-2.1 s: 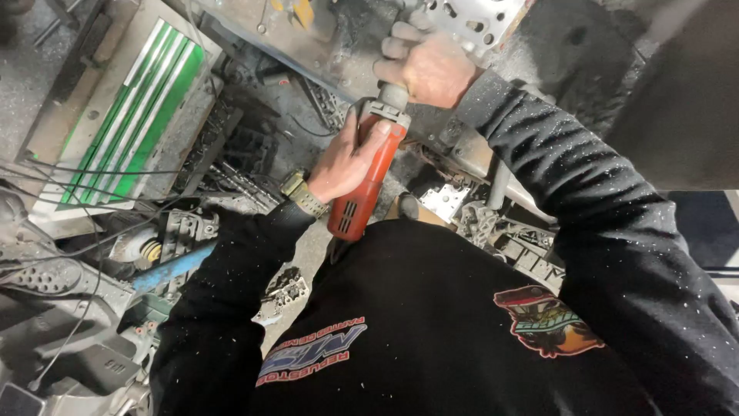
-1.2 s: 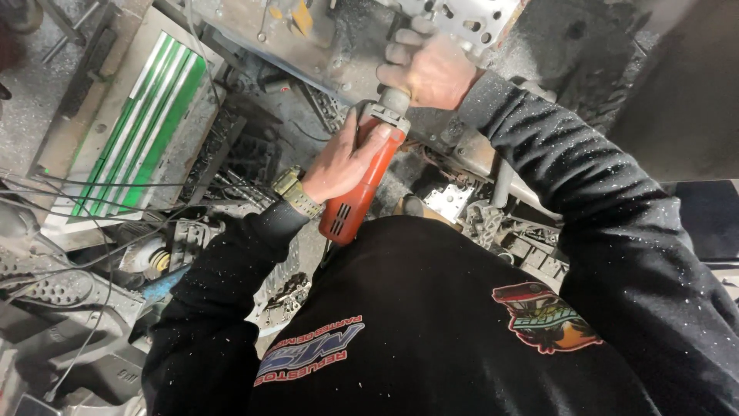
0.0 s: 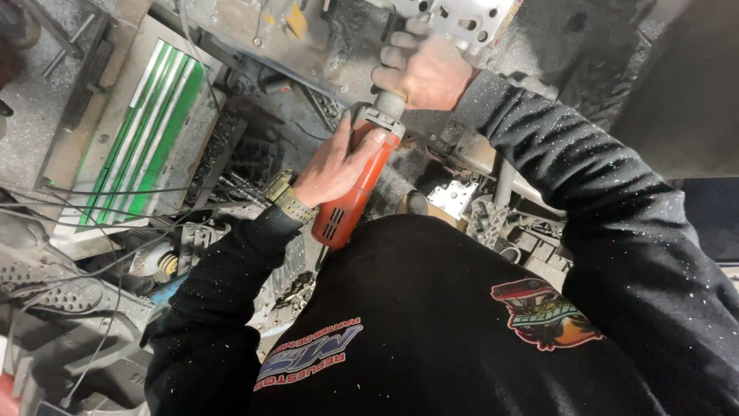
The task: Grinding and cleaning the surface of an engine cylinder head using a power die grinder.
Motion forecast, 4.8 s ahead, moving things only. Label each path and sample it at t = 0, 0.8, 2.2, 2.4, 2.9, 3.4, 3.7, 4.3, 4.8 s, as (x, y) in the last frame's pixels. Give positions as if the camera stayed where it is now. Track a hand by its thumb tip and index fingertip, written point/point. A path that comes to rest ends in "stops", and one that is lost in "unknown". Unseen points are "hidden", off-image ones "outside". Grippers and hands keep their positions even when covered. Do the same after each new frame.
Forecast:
red-orange die grinder: (359, 173) (355, 176) (354, 181) (356, 182) (355, 183) (335, 157) (283, 97) (246, 27) (240, 23)
left hand: (374, 138)/(343, 112) (375, 136)/(362, 111) (377, 139)/(370, 119) (377, 141)/(368, 121) (376, 143)/(364, 126) (357, 124)/(354, 96) (322, 78)/(325, 25) (300, 21)/outside (297, 16)/outside
right hand: (403, 109)/(389, 80) (411, 106)/(388, 76) (396, 107)/(394, 83) (402, 111)/(394, 85) (400, 112)/(394, 88) (382, 81)/(391, 70) (365, 38)/(376, 36) (354, 8)/(364, 11) outside/(355, 2)

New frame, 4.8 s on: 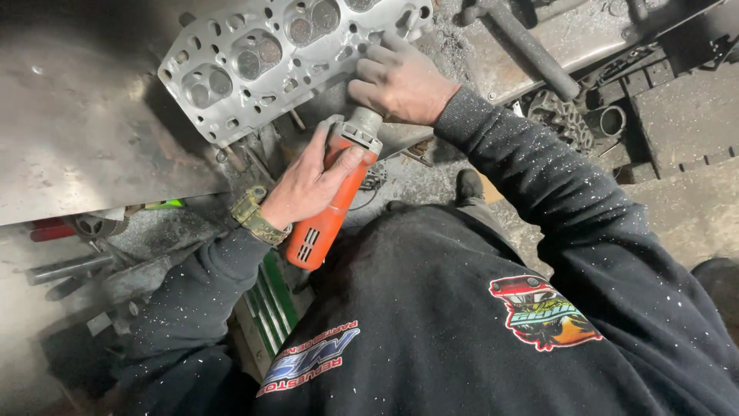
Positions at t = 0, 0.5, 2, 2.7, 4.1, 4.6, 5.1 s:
red-orange die grinder: (334, 191) (336, 188) (344, 186) (351, 192) (341, 194) (331, 187) (323, 188)
left hand: (356, 151)/(334, 118) (354, 150)/(328, 117) (358, 152)/(338, 117) (361, 155)/(349, 128) (352, 158)/(334, 125) (341, 151)/(325, 118) (338, 151)/(322, 117)
right hand: (360, 97)/(369, 91) (360, 93)/(366, 87) (359, 97)/(361, 89) (361, 101)/(358, 93) (355, 105)/(353, 96) (350, 96)/(343, 86) (351, 97)/(353, 89)

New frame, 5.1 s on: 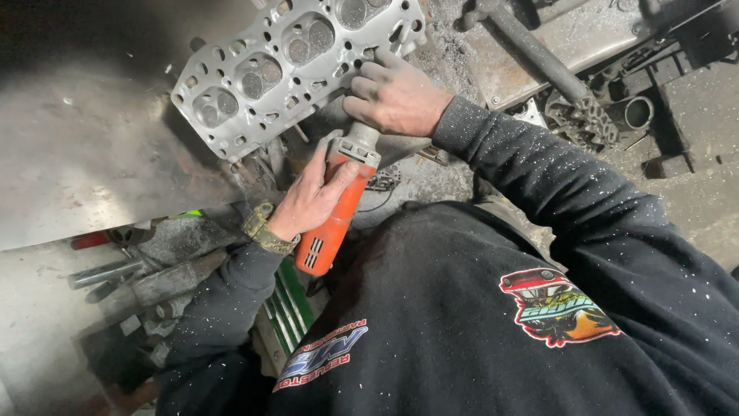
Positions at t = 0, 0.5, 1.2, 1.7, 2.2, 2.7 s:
red-orange die grinder: (338, 201) (346, 198) (363, 207) (371, 217) (377, 222) (395, 237)
left hand: (351, 165)/(337, 133) (359, 162)/(335, 130) (373, 170)/(355, 141) (381, 180)/(363, 154) (385, 186)/(363, 158) (420, 232)/(393, 199)
right hand: (363, 113)/(364, 105) (365, 108)/(367, 101) (373, 118)/(373, 111) (376, 131)/(373, 121) (380, 136)/(378, 128) (396, 171)/(388, 162)

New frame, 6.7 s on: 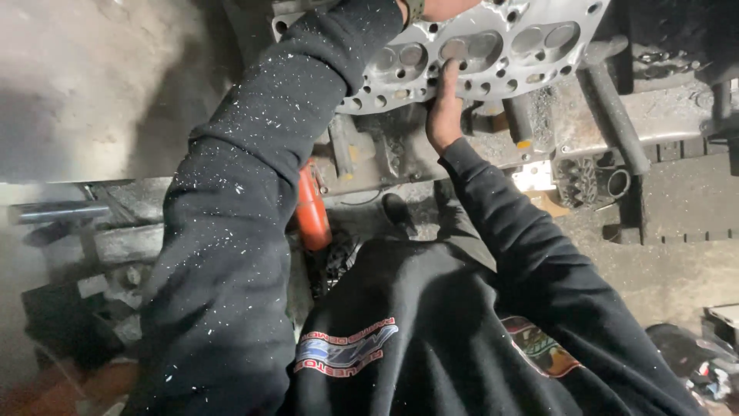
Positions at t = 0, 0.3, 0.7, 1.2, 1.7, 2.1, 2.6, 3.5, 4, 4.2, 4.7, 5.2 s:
red-orange die grinder: (307, 196) (307, 196) (294, 199) (283, 241) (319, 286) (303, 265) (290, 232) stops
silver engine cylinder head: (439, 52) (384, 60) stops
right hand: (448, 70)/(442, 59) (401, 115)/(389, 117) (381, 211)/(381, 183) (315, 216)/(289, 209) (286, 223)/(281, 223) (275, 202)/(265, 199) (272, 173)/(262, 166) (268, 162)/(261, 161) stops

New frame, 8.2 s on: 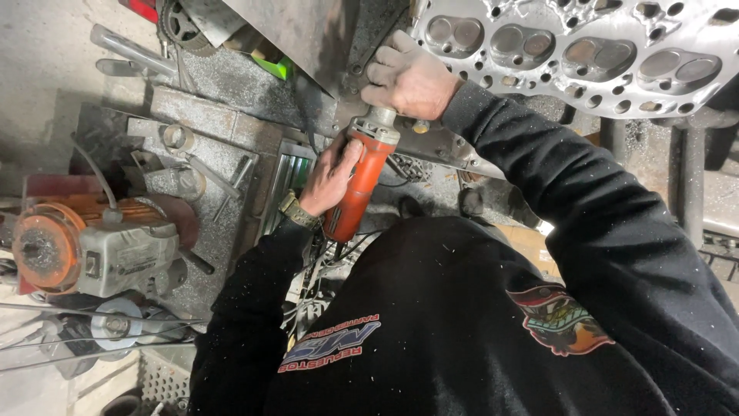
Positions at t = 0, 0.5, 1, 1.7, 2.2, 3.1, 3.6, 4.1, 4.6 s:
red-orange die grinder: (361, 174) (361, 176) (358, 173) (340, 201) (336, 190) (344, 201) (344, 203) (394, 184) (422, 171)
left hand: (355, 143)/(362, 138) (355, 144)/(362, 136) (354, 139)/(363, 142) (335, 170)/(342, 171) (333, 156)/(343, 151) (340, 165)/(349, 166) (341, 164)/(350, 167) (391, 153)/(392, 131) (416, 138)/(417, 123)
right hand: (386, 100)/(383, 93) (389, 104)/(383, 94) (387, 103)/(382, 92) (369, 136)/(364, 125) (370, 131)/(362, 114) (376, 140)/(361, 121) (374, 143)/(362, 120) (421, 116)/(421, 100) (445, 108)/(439, 87)

